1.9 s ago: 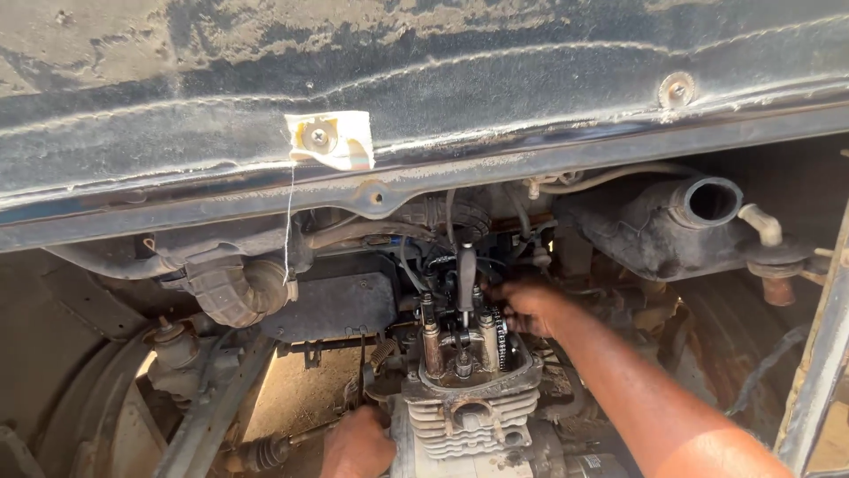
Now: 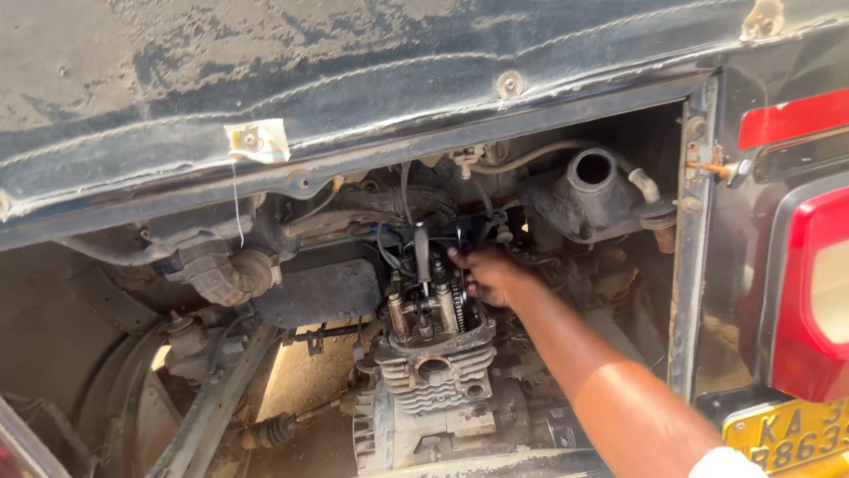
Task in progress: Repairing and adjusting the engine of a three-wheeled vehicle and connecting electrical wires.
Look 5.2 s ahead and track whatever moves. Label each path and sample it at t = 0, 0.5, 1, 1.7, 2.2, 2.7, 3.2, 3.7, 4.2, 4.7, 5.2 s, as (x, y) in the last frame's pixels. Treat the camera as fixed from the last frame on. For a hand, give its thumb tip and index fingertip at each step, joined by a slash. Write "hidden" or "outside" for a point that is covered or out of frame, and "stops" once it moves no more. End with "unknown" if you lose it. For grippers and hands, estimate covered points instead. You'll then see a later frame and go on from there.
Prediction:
silver open-ended spanner: (460, 262) (507, 264) (455, 251) (468, 348) (457, 259) (480, 351) (453, 260) (514, 310) (467, 284) (515, 333) (504, 325)
right hand: (450, 251)/(454, 264) (507, 240)/(498, 248) (441, 232)/(445, 246) (455, 341)/(454, 343) (447, 238)/(450, 255) (468, 342)/(462, 338) (445, 241)/(447, 257) (488, 299)/(490, 302) (452, 264)/(453, 274) (486, 326)/(482, 316) (458, 242)/(457, 241)

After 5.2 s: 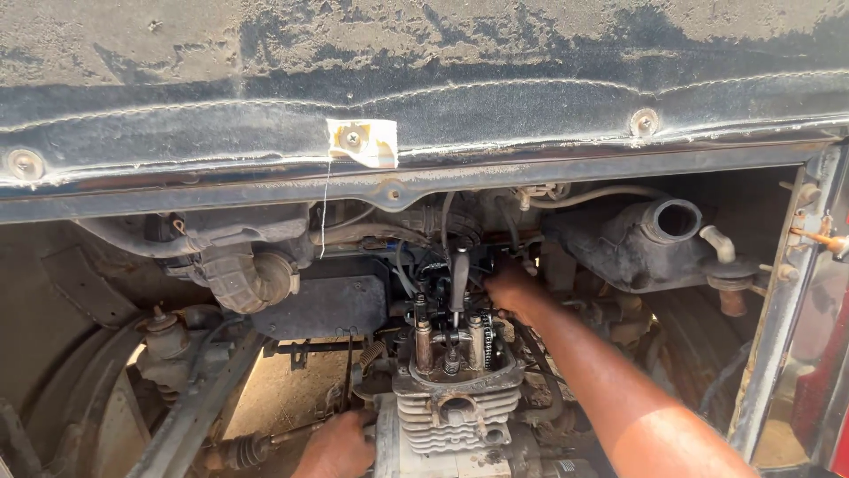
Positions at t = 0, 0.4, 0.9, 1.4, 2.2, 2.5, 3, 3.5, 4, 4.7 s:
silver open-ended spanner: (559, 374) (548, 365) (535, 356) (529, 347) (505, 297) (531, 334) (524, 325) (517, 317) (526, 337) (514, 300)
left hand: (370, 447)/(374, 418) (369, 445)/(372, 421) (372, 444)/(369, 426) (368, 445)/(365, 437) (368, 443)/(367, 431) (367, 442)/(370, 433) (364, 439)/(366, 430) (362, 443)/(364, 438) (365, 440)/(368, 426) (378, 433)/(371, 426)
right hand: (490, 272)/(487, 271) (486, 292)/(482, 297) (544, 364)/(544, 352) (547, 367)/(542, 349) (514, 276)/(506, 260) (562, 347)/(562, 337) (522, 331)/(511, 325) (541, 320)/(548, 313) (532, 341)/(538, 339) (537, 288)/(524, 275)

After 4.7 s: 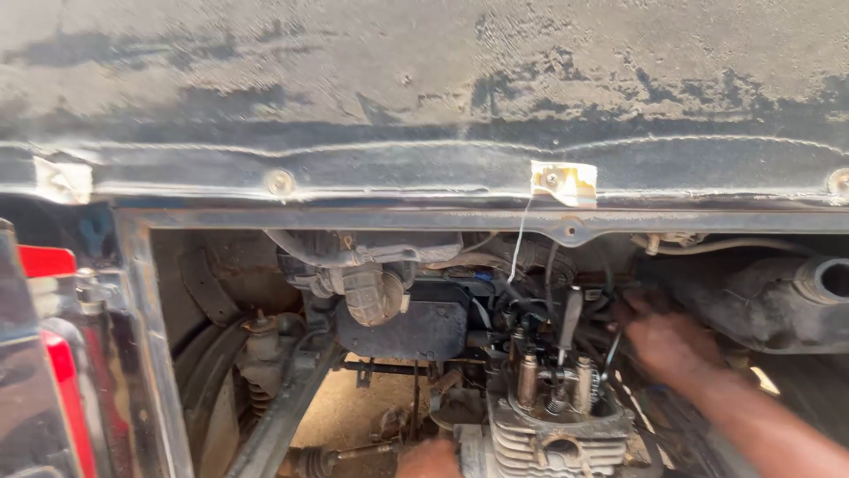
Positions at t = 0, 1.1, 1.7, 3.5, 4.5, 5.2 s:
silver open-ended spanner: (613, 349) (688, 370) (731, 395) (605, 403) (617, 374) (620, 377)
left hand: (456, 467)/(447, 458) (465, 459)/(462, 457) (277, 280)/(304, 281) unknown
right hand: (641, 340)/(624, 325) (704, 359)/(712, 361) (723, 375)/(727, 367) (625, 425)/(613, 410) (609, 379)/(600, 368) (581, 380)/(576, 375)

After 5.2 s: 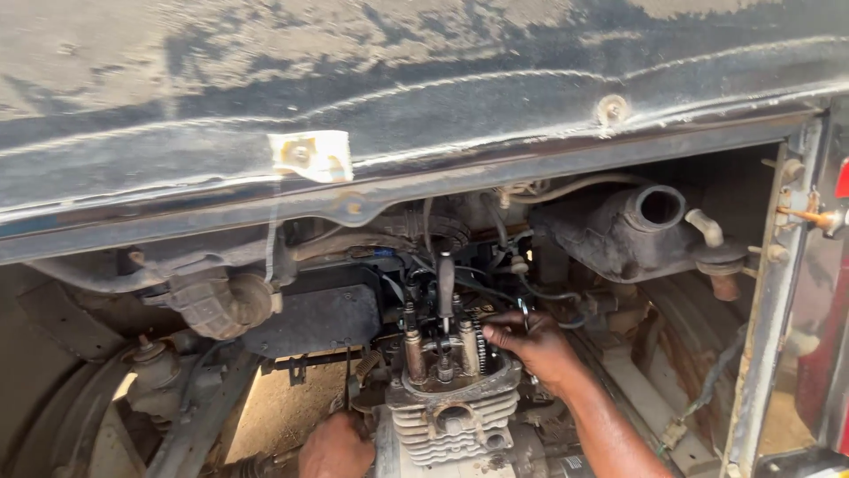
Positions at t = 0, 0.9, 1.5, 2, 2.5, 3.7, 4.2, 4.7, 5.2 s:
silver open-ended spanner: (525, 319) (529, 317) (516, 328) (539, 370) outside hidden hidden hidden outside
small sprocket bolt: hidden (480, 331) (474, 328) (497, 321) hidden hidden hidden hidden hidden
right hand: (487, 332)/(485, 327) (493, 322)/(491, 321) (472, 341)/(471, 324) (511, 322)/(517, 321) outside outside outside outside outside

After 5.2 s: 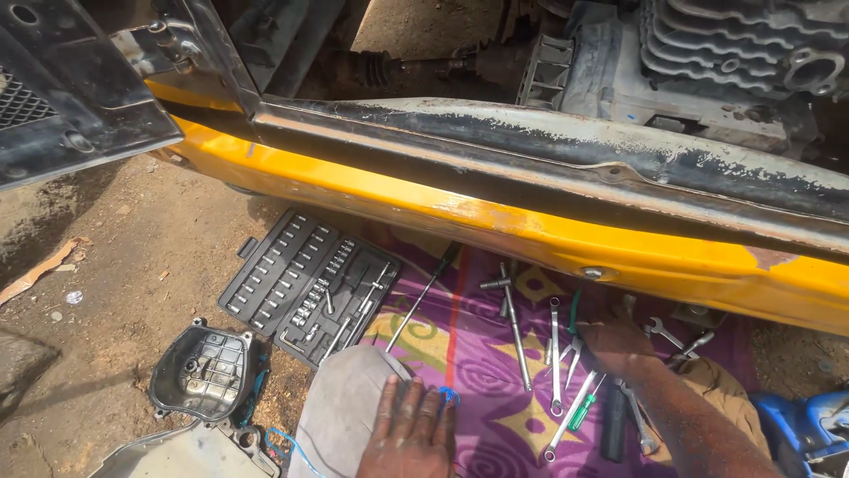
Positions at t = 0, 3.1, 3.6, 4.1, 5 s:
bundle of blue wire: (447, 396) outside (750, 446) (624, 356) (603, 373)
green-handled long-nose pliers: (578, 312) hidden outside (682, 458) (811, 430)
left hand: (450, 443)/(439, 397) (557, 433)/(569, 388) (584, 430)/(576, 428) (601, 340)/(596, 348) (558, 412)/(555, 420)

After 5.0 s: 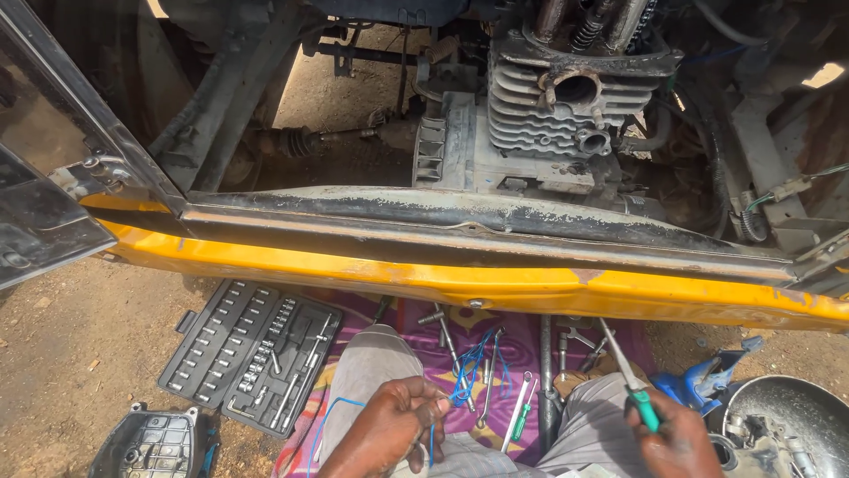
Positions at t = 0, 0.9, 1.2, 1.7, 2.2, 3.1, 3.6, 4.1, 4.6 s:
short piece of blue wire: (348, 404) (380, 431) (429, 386) (427, 397) (415, 333) (293, 360) (415, 334) (405, 331) (408, 325)
green-handled long-nose pliers: (634, 385) (466, 375) (696, 422) (727, 437) (453, 376) (427, 356) (432, 361) (425, 359) (433, 355)
left hand: (452, 411)/(453, 419) (356, 420)/(364, 417) (425, 372)/(435, 375) (470, 385)/(479, 379) (400, 356)/(405, 334) (380, 366)/(388, 331) (393, 361)/(396, 339) (389, 354)/(391, 346) (391, 352)/(395, 332)
right hand: (640, 427)/(628, 420) (472, 391)/(471, 385) (737, 470)/(703, 433) (719, 437)/(726, 417) (487, 411)/(442, 411) (436, 391)/(412, 383) (434, 399)/(433, 386) (437, 401)/(426, 383) (461, 396)/(445, 380)

